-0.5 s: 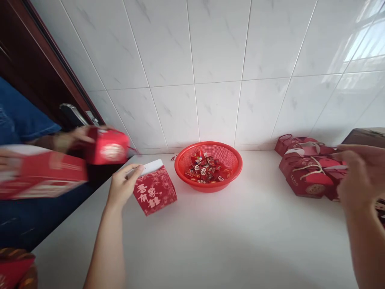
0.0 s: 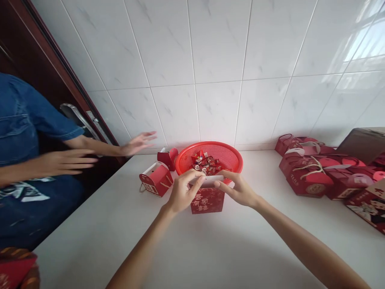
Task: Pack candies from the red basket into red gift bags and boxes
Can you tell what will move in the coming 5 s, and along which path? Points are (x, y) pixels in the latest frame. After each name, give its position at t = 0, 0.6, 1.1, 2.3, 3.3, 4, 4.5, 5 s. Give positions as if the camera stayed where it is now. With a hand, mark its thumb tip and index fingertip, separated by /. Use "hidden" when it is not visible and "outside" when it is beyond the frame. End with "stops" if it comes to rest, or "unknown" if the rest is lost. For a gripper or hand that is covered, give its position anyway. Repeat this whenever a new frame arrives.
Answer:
red floral gift bag with gold characters: (208, 197) (212, 207) stops
left hand: (204, 178)/(206, 180) (209, 181)/(210, 185) (212, 185)/(212, 173) (213, 163)/(216, 155) (212, 161)/(212, 152) (212, 165)/(217, 152) (209, 167)/(215, 154) (214, 165)/(216, 153)
right hand: (215, 182)/(218, 186) (222, 157)/(225, 165) (214, 159)/(215, 160) (218, 152)/(217, 154) (218, 155)/(221, 150) (212, 159)/(212, 158) (215, 157)/(217, 159) (216, 154)/(220, 157)

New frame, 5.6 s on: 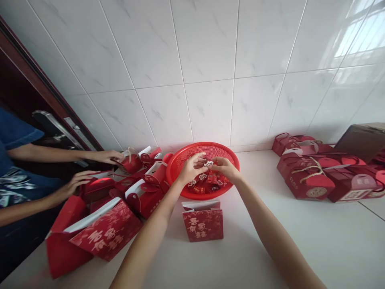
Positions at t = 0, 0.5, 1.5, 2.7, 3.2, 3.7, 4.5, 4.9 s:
handful of wrapped candies: (208, 165) (212, 161) (218, 157) (229, 157) (228, 158) (224, 159) (216, 157) (215, 159)
left hand: (210, 169)/(207, 155) (189, 180)/(192, 176) unknown
right hand: (206, 167)/(209, 163) (210, 159)/(216, 163) (217, 154)/(223, 158) (227, 154)/(228, 155) (226, 152)/(228, 152) (225, 155)/(228, 154) (214, 160)/(216, 157) (215, 159)/(216, 154)

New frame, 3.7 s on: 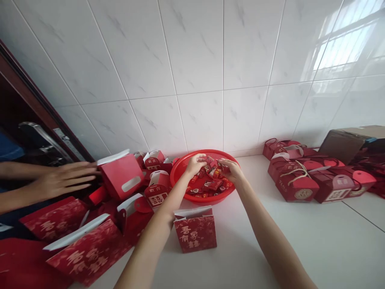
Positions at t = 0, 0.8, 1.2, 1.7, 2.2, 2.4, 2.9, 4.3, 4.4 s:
red floral gift bag with gold characters: (196, 231) (196, 231) (196, 231) (196, 231) (196, 231) (196, 231) (196, 231) (199, 217) (200, 219)
handful of wrapped candies: (217, 165) (207, 164) (206, 166) (200, 165) (201, 170) (202, 170) (205, 173) (219, 178) (219, 178)
left hand: (207, 165)/(208, 158) (199, 165)/(201, 163) (195, 165)/(192, 160) (197, 165)/(193, 159) (200, 172)/(200, 173) (199, 171)/(200, 173) (197, 174)/(199, 173) (199, 200)/(203, 195) (197, 205)/(203, 195)
right hand: (217, 161)/(220, 161) (204, 167)/(207, 164) (205, 166)/(206, 162) (201, 165)/(203, 169) (199, 171)/(203, 173) (199, 170)/(207, 173) (201, 173)/(206, 176) (208, 186)/(209, 187) (208, 186)/(209, 187)

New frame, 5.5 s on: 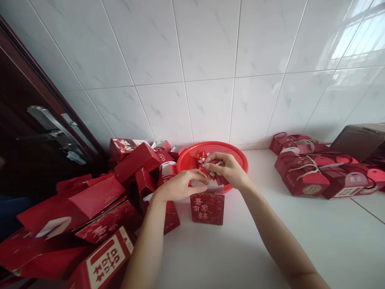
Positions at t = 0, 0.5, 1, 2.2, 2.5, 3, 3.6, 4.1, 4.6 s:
red floral gift bag with gold characters: (208, 206) (206, 207) (206, 207) (208, 207) (208, 208) (207, 207) (208, 207) (217, 202) (222, 177)
handful of wrapped candies: (217, 167) (214, 166) (216, 167) (216, 169) (211, 172) (218, 173) (214, 176) hidden hidden
left hand: (208, 187)/(211, 184) (211, 171)/(208, 169) (209, 176)/(210, 163) (201, 196)/(205, 185) (200, 196)/(204, 185) (200, 197)/(204, 187) (201, 196)/(205, 185) (210, 183)/(216, 176) (210, 164)/(207, 148)
right hand: (202, 164)/(207, 166) (203, 163)/(206, 161) (203, 167)/(205, 165) (209, 162)/(213, 168) (203, 174)/(202, 176) (216, 166)/(214, 164) (206, 180)/(205, 182) (221, 170)/(219, 164) (227, 165)/(220, 163)

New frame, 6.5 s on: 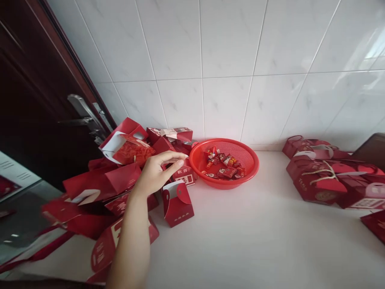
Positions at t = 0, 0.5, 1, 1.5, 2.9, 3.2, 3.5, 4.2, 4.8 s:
small red gift box with white interior: (177, 203) (177, 205) (190, 202) (214, 206) (214, 218) (213, 216) (214, 216) (216, 216) (219, 213)
left hand: (185, 161)/(186, 159) (172, 185)/(176, 180) (192, 181)/(195, 183) (213, 178)/(220, 181) (199, 228)/(209, 187) (199, 228)/(209, 188) (202, 226)/(209, 188) (206, 225)/(211, 188) (209, 221)/(211, 184)

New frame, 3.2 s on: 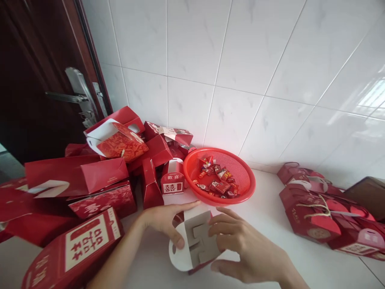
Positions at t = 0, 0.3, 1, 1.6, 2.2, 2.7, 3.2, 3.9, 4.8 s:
small red gift box with white interior: (199, 239) (200, 239) (202, 239) (206, 236) (208, 235) (205, 231) stops
left hand: (179, 252)/(199, 202) (183, 251)/(199, 202) (189, 251)/(201, 203) (193, 246)/(202, 198) (195, 241)/(203, 197) (198, 228)/(204, 200) (197, 197)/(197, 186) (212, 199)/(214, 196) (218, 176)/(224, 170)
right hand: (212, 258)/(218, 260) (216, 255)/(222, 257) (227, 243)/(225, 250) (228, 259)/(222, 237) (221, 256)/(228, 224) (237, 190)/(233, 188) (224, 196)/(224, 189) (221, 168)/(219, 168) (236, 164)/(233, 164)

